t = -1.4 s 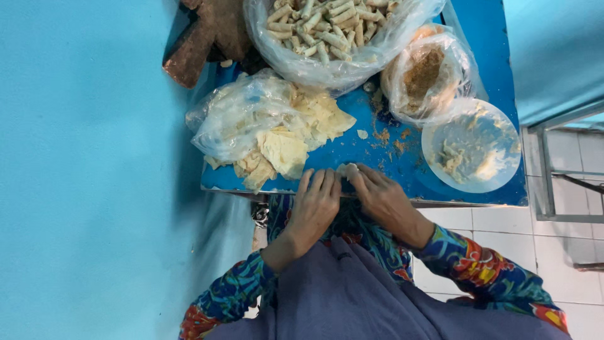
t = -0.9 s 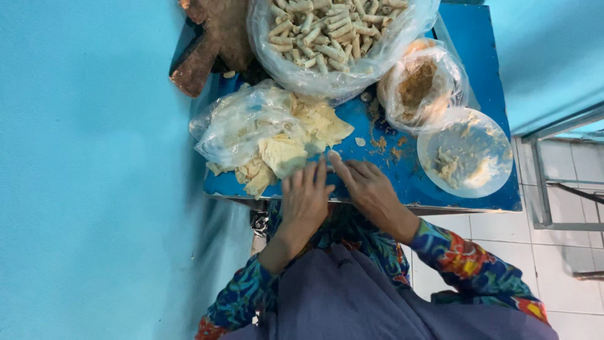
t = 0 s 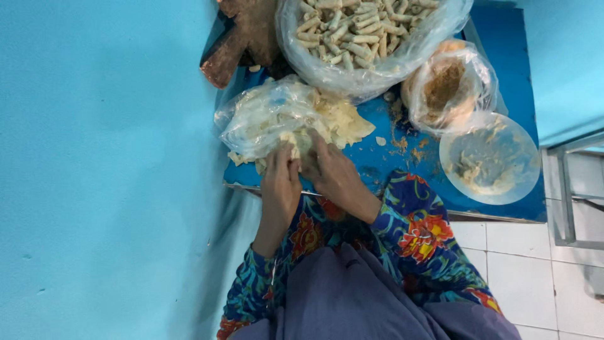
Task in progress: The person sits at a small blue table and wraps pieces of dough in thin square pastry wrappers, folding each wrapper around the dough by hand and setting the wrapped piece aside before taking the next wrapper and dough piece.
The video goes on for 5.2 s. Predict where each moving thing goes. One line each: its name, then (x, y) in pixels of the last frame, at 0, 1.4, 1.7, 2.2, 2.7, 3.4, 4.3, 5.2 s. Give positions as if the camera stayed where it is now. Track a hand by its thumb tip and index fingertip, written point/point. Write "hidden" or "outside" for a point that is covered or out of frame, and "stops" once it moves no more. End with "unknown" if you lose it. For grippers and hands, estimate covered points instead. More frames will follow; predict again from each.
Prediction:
thin pale pastry wrapper: (300, 147) (373, 136) (356, 179) (358, 184) (358, 184) (363, 183) (339, 110) (339, 110)
left hand: (295, 161)/(290, 146) (297, 153)/(296, 149) (344, 196)/(341, 183) (348, 207)/(346, 193) (343, 205)/(348, 194) (349, 204)/(349, 193) (304, 161)/(296, 151) (298, 155)/(290, 143)
right hand: (306, 167)/(312, 132) (374, 148)/(379, 120) (380, 189)/(370, 156) (504, 218)/(498, 179) (496, 217)/(486, 191) (387, 188)/(366, 165) (334, 147)/(331, 117) (310, 160)/(326, 127)

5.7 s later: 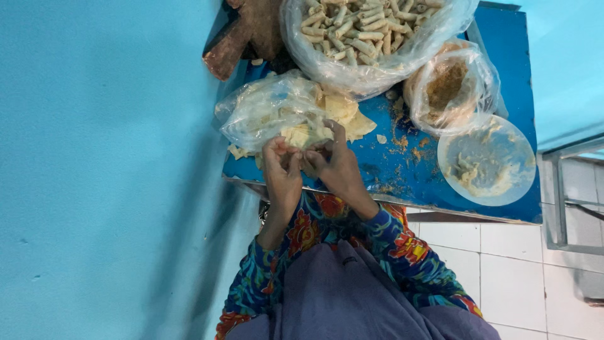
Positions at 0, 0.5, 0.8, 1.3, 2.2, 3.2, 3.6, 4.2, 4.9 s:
thin pale pastry wrapper: hidden (316, 139) (376, 131) (362, 173) (360, 181) (360, 177) (360, 177) (361, 178) (357, 175)
left hand: (298, 148)/(285, 134) (299, 153)/(289, 138) (299, 153)/(295, 139) (347, 196)/(347, 187) (346, 200)/(348, 192) (339, 193)/(341, 184) (344, 185)/(337, 179) (343, 186)/(339, 184) (351, 195)/(352, 184)
right hand: (309, 155)/(326, 121) (317, 145)/(328, 116) (383, 131)/(413, 91) (384, 177)/(370, 157) (375, 183)/(351, 167) (415, 94)/(424, 63) (411, 112)/(419, 103) (384, 183)/(383, 168) (372, 180)/(371, 162)

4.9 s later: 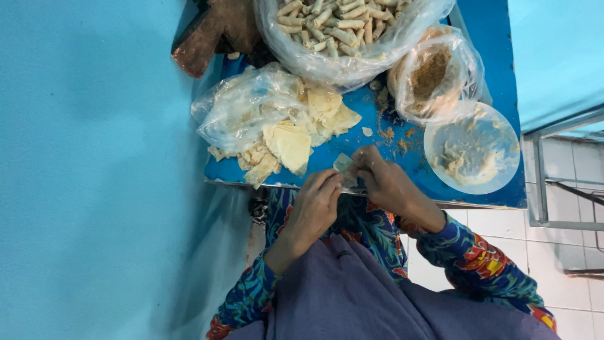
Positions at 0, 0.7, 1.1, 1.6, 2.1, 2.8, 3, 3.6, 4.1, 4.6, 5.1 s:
thin pale pastry wrapper: (344, 168) (343, 166) (343, 165) (342, 164) (341, 166) (336, 157) (356, 125) hidden hidden hidden hidden
thin pale pastry wrapper: hidden hidden hidden hidden hidden hidden hidden (289, 139) (320, 138) (337, 169) (344, 172)
left hand: (340, 189)/(340, 178) (331, 176)/(337, 170) (336, 181)/(338, 175) (333, 175)/(334, 169) (333, 180)/(337, 171) (321, 170)/(309, 142) (287, 167)/(281, 148) (282, 157)/(278, 145) (286, 151)/(282, 147) (322, 169)/(321, 154) (291, 135)/(294, 124)
right hand: (360, 172)/(358, 155) (344, 172)/(343, 152) (352, 179)/(346, 161) (353, 179)/(348, 158) (354, 176)/(349, 155) (353, 165)/(339, 132) (355, 131)/(357, 110) (294, 151)/(299, 119) (332, 129)/(336, 106) (360, 181)/(346, 153) (371, 178)/(352, 154)

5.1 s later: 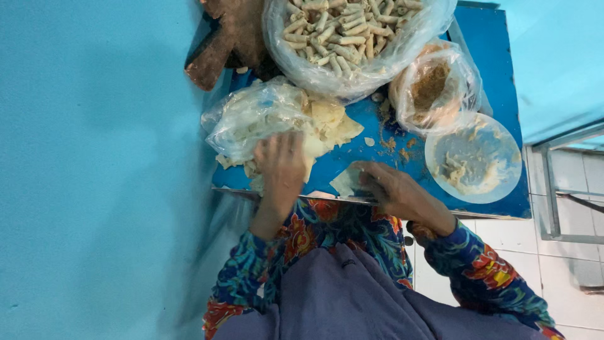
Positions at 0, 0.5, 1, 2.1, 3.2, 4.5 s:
left hand: (296, 145)/(299, 135) (344, 207)/(347, 190) (343, 207)/(345, 193) (335, 189)/(328, 184) (347, 199)/(349, 188) (351, 178)/(345, 174)
right hand: (374, 187)/(355, 164) (373, 186)/(347, 168) (411, 144)/(396, 131) (354, 195)/(348, 181) (368, 184)/(364, 161) (361, 178)/(355, 147)

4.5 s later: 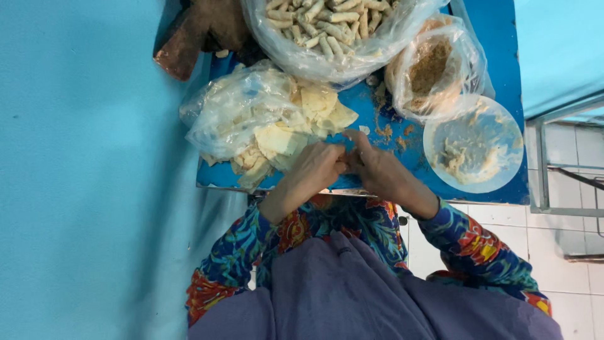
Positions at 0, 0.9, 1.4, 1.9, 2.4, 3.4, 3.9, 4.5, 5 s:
thin pale pastry wrapper: hidden hidden hidden hidden (292, 129) (343, 164) (347, 168) (347, 168) (352, 168)
left hand: (345, 165)/(339, 161) (337, 183)/(343, 164) (348, 167)/(338, 146) (277, 162)/(273, 151) (280, 158)/(280, 146) (331, 157)/(333, 156) (337, 192)/(330, 177) (335, 196)/(333, 182) (338, 196)/(337, 181)
right hand: (355, 166)/(349, 133) (366, 181)/(352, 157) (364, 178)/(351, 138) (384, 97)/(400, 75) (297, 138)/(297, 100) (351, 162)/(350, 121) (416, 178)/(416, 146) (457, 201)/(458, 174) (375, 181)/(355, 155)

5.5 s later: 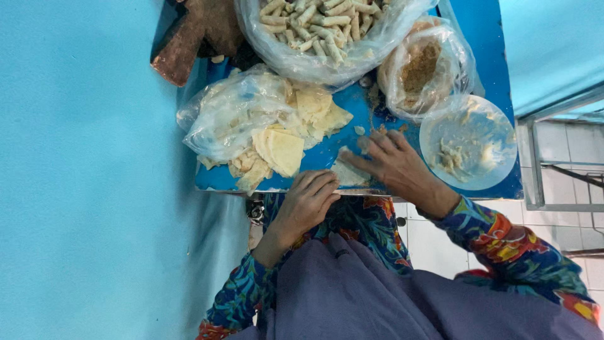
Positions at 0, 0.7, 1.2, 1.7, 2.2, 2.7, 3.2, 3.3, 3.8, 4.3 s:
left hand: (339, 197)/(339, 183) (338, 196)/(337, 183) (338, 198)/(336, 184) (335, 195)/(334, 183) (335, 195)/(335, 182) (328, 178)/(324, 170) (331, 177)/(325, 174) (332, 175)/(326, 173) (339, 178)/(339, 172) (335, 186)/(345, 174)
right hand: (369, 164)/(344, 151) (366, 156)/(350, 149) (360, 174)/(343, 151) (422, 95)/(416, 73) (400, 75)/(406, 40) (408, 63)/(420, 38) (357, 183)/(346, 164) (369, 180)/(357, 162) (370, 163)/(373, 144) (359, 171)/(356, 145)

